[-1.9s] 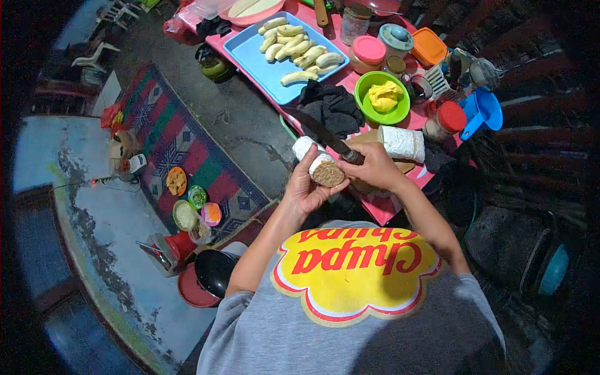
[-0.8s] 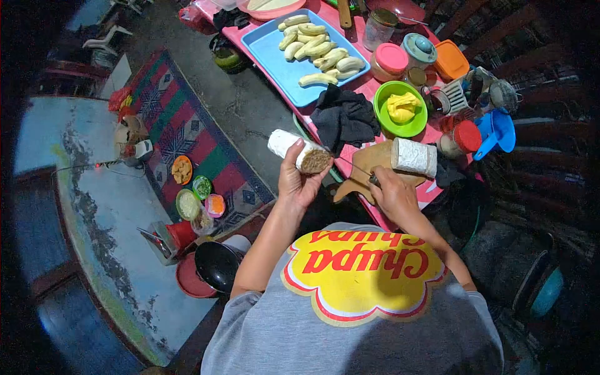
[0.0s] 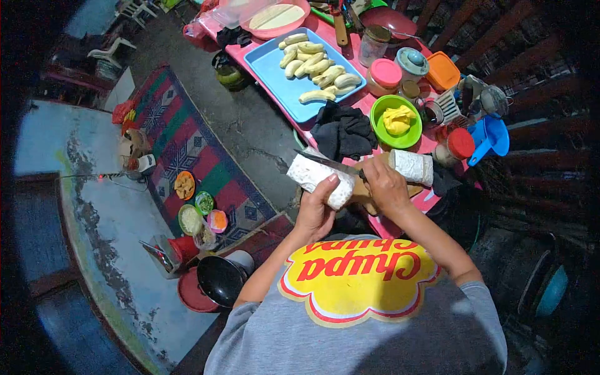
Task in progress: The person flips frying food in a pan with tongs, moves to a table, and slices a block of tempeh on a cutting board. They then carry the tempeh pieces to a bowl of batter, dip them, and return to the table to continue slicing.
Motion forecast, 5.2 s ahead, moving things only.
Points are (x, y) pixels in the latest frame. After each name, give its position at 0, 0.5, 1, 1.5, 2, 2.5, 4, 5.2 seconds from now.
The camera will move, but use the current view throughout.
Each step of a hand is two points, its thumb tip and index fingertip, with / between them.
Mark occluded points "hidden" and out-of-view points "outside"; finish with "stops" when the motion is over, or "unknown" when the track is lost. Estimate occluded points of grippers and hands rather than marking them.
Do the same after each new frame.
kitchen knife with dark handle: (335, 164) (341, 161) (301, 145) (245, 126) (289, 125) (285, 116) (429, 168) (398, 162)
white tempeh block: (320, 178) (308, 175) (214, 221) (232, 216) (265, 157) (261, 157) (379, 176) (372, 191)
clear plastic wrapper: (307, 168) (306, 159) (224, 180) (245, 184) (262, 155) (280, 132) (322, 83) (322, 83)
left hand: (332, 177)/(334, 171) (316, 196)/(321, 167) (220, 226)/(219, 205) (204, 226)/(229, 197) (248, 155)/(265, 143) (246, 155)/(257, 145) (383, 192)/(379, 156) (374, 207)/(359, 175)
right hand: (368, 176)/(368, 166) (334, 174)/(339, 163) (253, 216)/(247, 190) (245, 202)/(250, 205) (289, 161)/(297, 145) (280, 149)/(288, 143) (416, 190)/(419, 183) (389, 196)/(390, 177)

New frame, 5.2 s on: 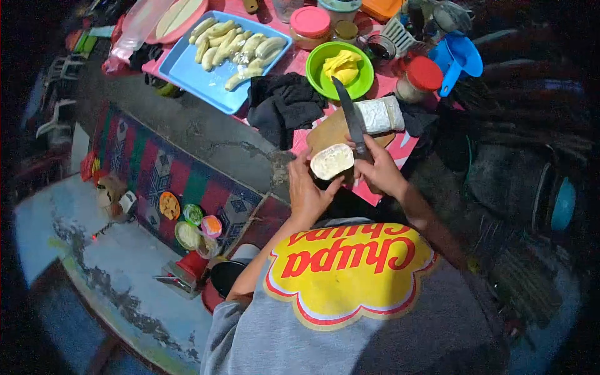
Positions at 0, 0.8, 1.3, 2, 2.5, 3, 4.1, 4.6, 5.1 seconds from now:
kitchen knife with dark handle: (352, 119) (375, 155) (366, 167) (357, 168) (359, 165) (359, 164) (361, 162) (350, 159) (379, 162)
white tempeh block: (332, 162) (342, 173) (340, 173) (340, 171) (339, 171) (337, 170) (341, 167) (339, 168) (339, 172)
left hand: (340, 178)/(310, 150) (363, 168)/(317, 167) (337, 168)/(318, 168) (335, 167)/(320, 167) (332, 167)/(317, 168) (329, 168)/(313, 169) (334, 155)/(319, 166) (332, 157)/(317, 168) (327, 164)/(316, 170)
right hand: (353, 162)/(349, 139) (399, 178)/(396, 162) (402, 178)/(397, 166) (398, 176)/(394, 169) (397, 172)/(393, 165) (393, 170)/(387, 162) (381, 167)/(377, 162) (370, 163)/(365, 158) (418, 175)/(412, 166)

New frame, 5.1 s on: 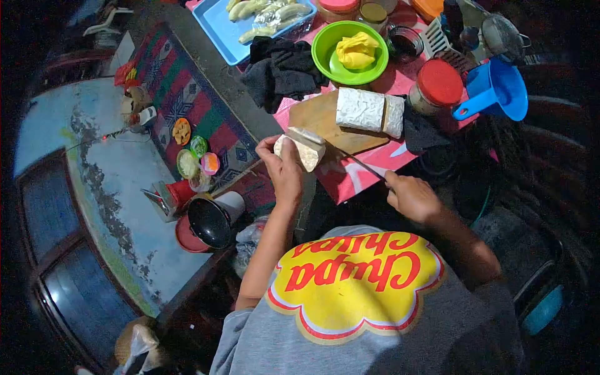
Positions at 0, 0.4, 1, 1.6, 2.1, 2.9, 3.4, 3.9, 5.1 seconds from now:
kitchen knife with dark handle: (354, 160) (319, 155) (316, 155) (316, 153) (320, 153) (327, 153) (327, 149) (358, 165) (315, 156)
right hand: (392, 193)/(391, 180) (353, 184)/(355, 169) (353, 183)/(350, 165) (352, 174)/(348, 164) (353, 172)/(351, 162) (347, 166)/(345, 159) (349, 164)/(342, 153) (388, 196)/(386, 182) (353, 179)/(347, 165)

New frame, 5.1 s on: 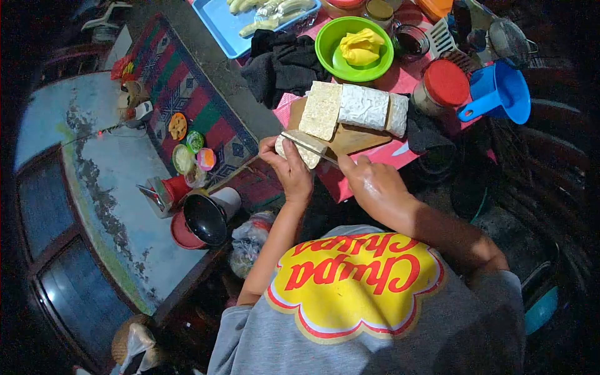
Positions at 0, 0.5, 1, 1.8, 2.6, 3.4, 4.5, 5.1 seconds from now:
kitchen knife with dark handle: (319, 153) (319, 150) (325, 153) (327, 147) (348, 156) (317, 157) (326, 157) (326, 151)
left hand: (285, 141)/(278, 141) (290, 139)/(278, 140) (297, 134)/(277, 138) (297, 134)/(277, 139) (282, 143)/(276, 142) (285, 144)/(277, 143) (300, 133)/(278, 138) (297, 136)/(277, 138)
right hand: (357, 177)/(352, 163) (349, 171)/(346, 158) (349, 168)/(345, 155) (345, 161)/(342, 155) (381, 192)/(379, 175) (355, 182)/(353, 168) (352, 175)/(349, 164) (348, 168)/(341, 153)

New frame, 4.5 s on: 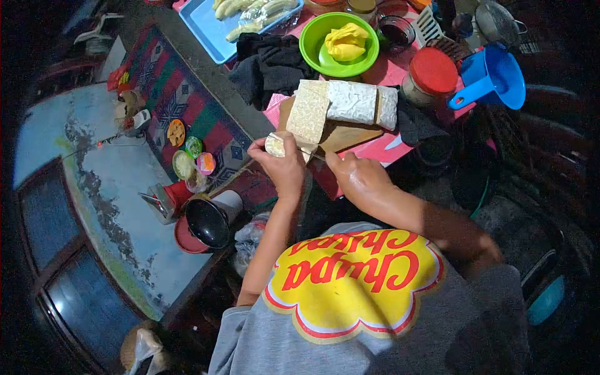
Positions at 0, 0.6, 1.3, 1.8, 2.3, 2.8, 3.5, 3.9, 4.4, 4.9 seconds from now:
kitchen knife with dark handle: (315, 155) (316, 149) (342, 163) (324, 159) (323, 141) (304, 157) (304, 156) (305, 155) (309, 156) (316, 158)
left hand: (288, 133)/(267, 139) (285, 136)/(266, 139) (278, 135)/(266, 140) (271, 144)/(265, 143) (270, 144)/(265, 143) (270, 145)/(265, 144) (270, 146)/(265, 145) (271, 143)/(266, 143) (285, 134)/(269, 141) (284, 137)/(268, 140)
right hand: (342, 171)/(339, 160) (338, 164)/(331, 150) (374, 185)/(369, 172) (354, 187)/(355, 173) (348, 176)/(351, 162) (345, 186)/(345, 173) (345, 179)/(341, 169) (340, 177)/(337, 166) (337, 179)/(336, 163) (339, 171)/(338, 165)

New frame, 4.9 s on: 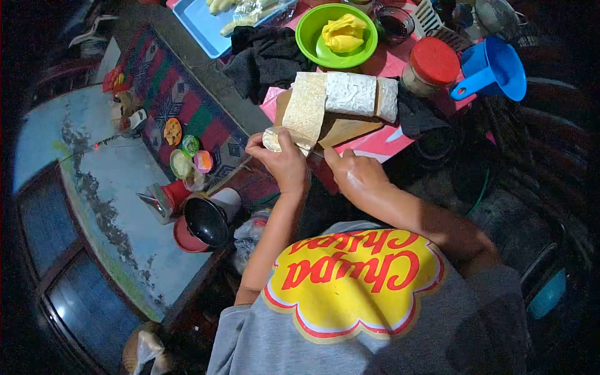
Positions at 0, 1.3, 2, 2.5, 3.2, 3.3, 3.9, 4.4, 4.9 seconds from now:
kitchen knife with dark handle: (315, 152) (343, 163) (305, 156) (305, 159) (303, 152) (299, 147) (308, 153) (315, 157) (314, 147)
left hand: (281, 131)/(264, 135) (265, 136)/(263, 136) (266, 140)/(261, 139) (266, 141)/(261, 140) (268, 140)/(265, 140) (267, 139)/(263, 139) (276, 130)/(265, 135) stops
right hand: (339, 164)/(337, 159) (372, 190)/(367, 174) (342, 187)/(342, 168) (344, 185)/(344, 173) (340, 171)/(337, 160) (338, 170)/(333, 154) (336, 174)/(331, 155) (339, 171)/(335, 159) (334, 163)/(330, 152)

